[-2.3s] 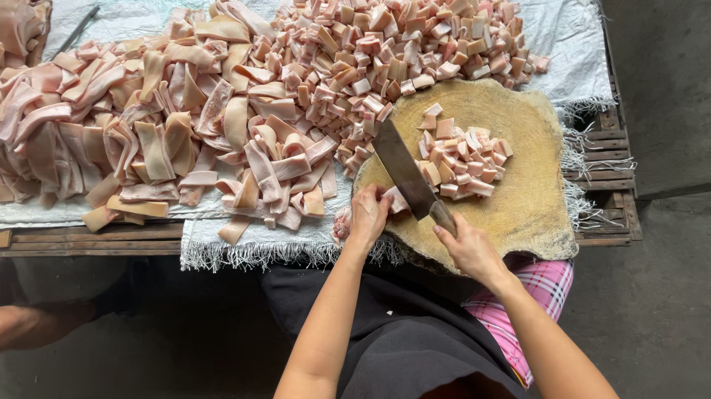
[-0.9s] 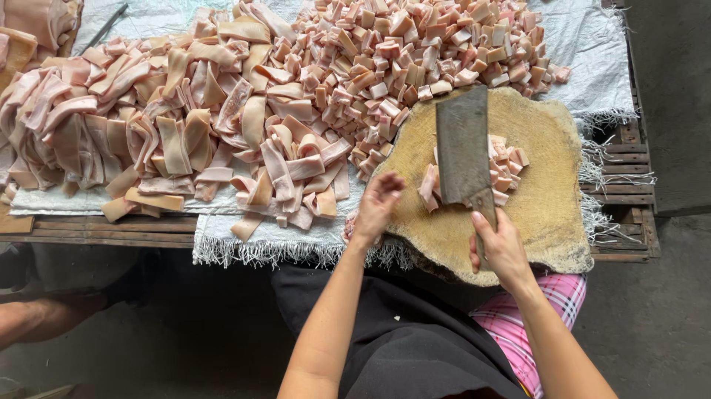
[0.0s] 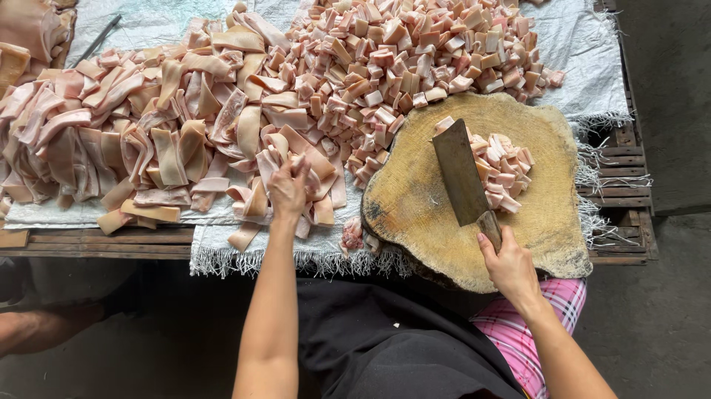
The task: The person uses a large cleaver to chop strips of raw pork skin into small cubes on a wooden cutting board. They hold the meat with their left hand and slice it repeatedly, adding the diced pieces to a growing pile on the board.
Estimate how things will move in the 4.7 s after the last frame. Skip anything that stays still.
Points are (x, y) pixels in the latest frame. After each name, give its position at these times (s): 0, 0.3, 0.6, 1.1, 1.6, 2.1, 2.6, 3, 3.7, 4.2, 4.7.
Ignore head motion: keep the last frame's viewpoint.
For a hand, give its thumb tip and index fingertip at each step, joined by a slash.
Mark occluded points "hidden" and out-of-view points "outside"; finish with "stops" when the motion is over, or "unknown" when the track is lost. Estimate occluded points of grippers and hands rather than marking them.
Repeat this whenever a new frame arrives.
large cleaver: (462, 177) (458, 178) (446, 176) (421, 186) (415, 184) (445, 125) (431, 134) (408, 187) (432, 188) (457, 177) (460, 178)
pink pork skin strip: (298, 166) (368, 181) (407, 215) (397, 219) (399, 212) (402, 210) (402, 209) (395, 215) hidden hidden hidden
pale pork skin strip: (338, 186) (338, 186) (338, 186) (338, 186) (338, 186) (338, 186) (338, 186) (338, 186) (330, 185) (325, 184) (411, 213)
left hand: (311, 163)/(307, 164) (361, 176)/(361, 168) (379, 219)/(376, 213) (370, 220)/(369, 216) (378, 215)/(377, 210) (386, 211)/(384, 208) (389, 209)/(389, 204) (388, 211)/(387, 209) (342, 194)/(333, 181) (319, 190)/(324, 186) (376, 215)/(394, 204)
right hand: (479, 235)/(493, 233) (475, 237)/(490, 239) (466, 239)/(480, 231) (446, 244)/(460, 242) (439, 244)/(452, 233) (458, 228)/(467, 226) (457, 237)/(469, 230) (440, 246)/(448, 247) (461, 249)/(472, 247) (476, 238)/(493, 235) (475, 242)/(494, 238)

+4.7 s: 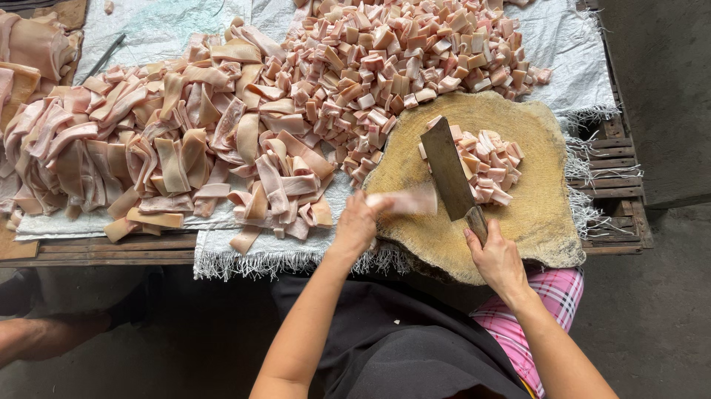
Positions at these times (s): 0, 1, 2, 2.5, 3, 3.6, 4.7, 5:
large cleaver: (450, 172) (423, 154) (412, 179) (404, 182) (396, 187) (414, 145) (420, 182) (407, 197)
pale pork skin strip: (402, 202) (388, 207) (388, 209) (391, 209) (391, 211) (402, 200) (401, 204) (397, 208)
left hand: (371, 209)/(389, 199) (363, 215)/(361, 213) (374, 212)/(372, 209) (380, 211)/(377, 209) (383, 211)/(383, 210) (407, 204)/(391, 194) (392, 202)/(391, 199) (390, 205)/(390, 202)
right hand: (466, 231)/(485, 228) (449, 221)/(460, 220) (440, 233)/(451, 233) (434, 237)/(447, 236) (430, 244)/(443, 243) (446, 234)/(457, 225) (448, 253)/(459, 250) (441, 257)/(454, 251)

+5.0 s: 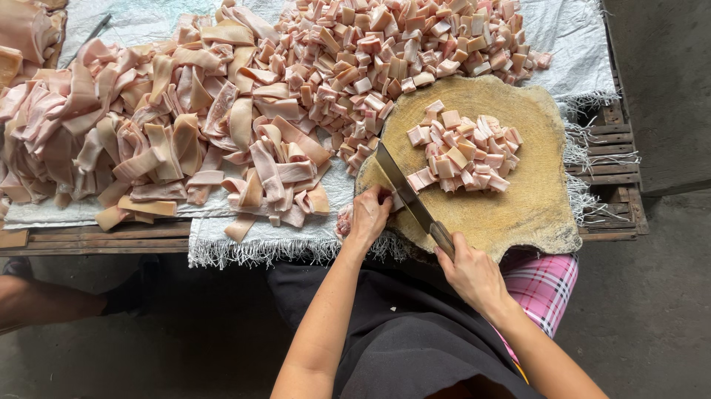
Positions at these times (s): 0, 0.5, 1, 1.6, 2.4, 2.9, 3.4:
large cleaver: (405, 188) (410, 189) (422, 166) (399, 175) (408, 181) (446, 165) (444, 165)
long tan pork skin strip: (302, 141) (302, 141) (302, 141) (302, 141) (302, 141) (282, 137) (394, 178)
left hand: (388, 197)/(388, 194) (389, 200)/(389, 196) (388, 194)/(391, 193) (389, 196)/(387, 191) (325, 176)/(334, 154) (290, 155)/(281, 151) (366, 191)/(367, 179)
right hand: (441, 250)/(454, 244) (447, 245)/(463, 237) (447, 233)/(459, 227) (423, 235)/(440, 230) (444, 240)/(456, 238) (470, 223)/(488, 221) (467, 224)/(481, 227)

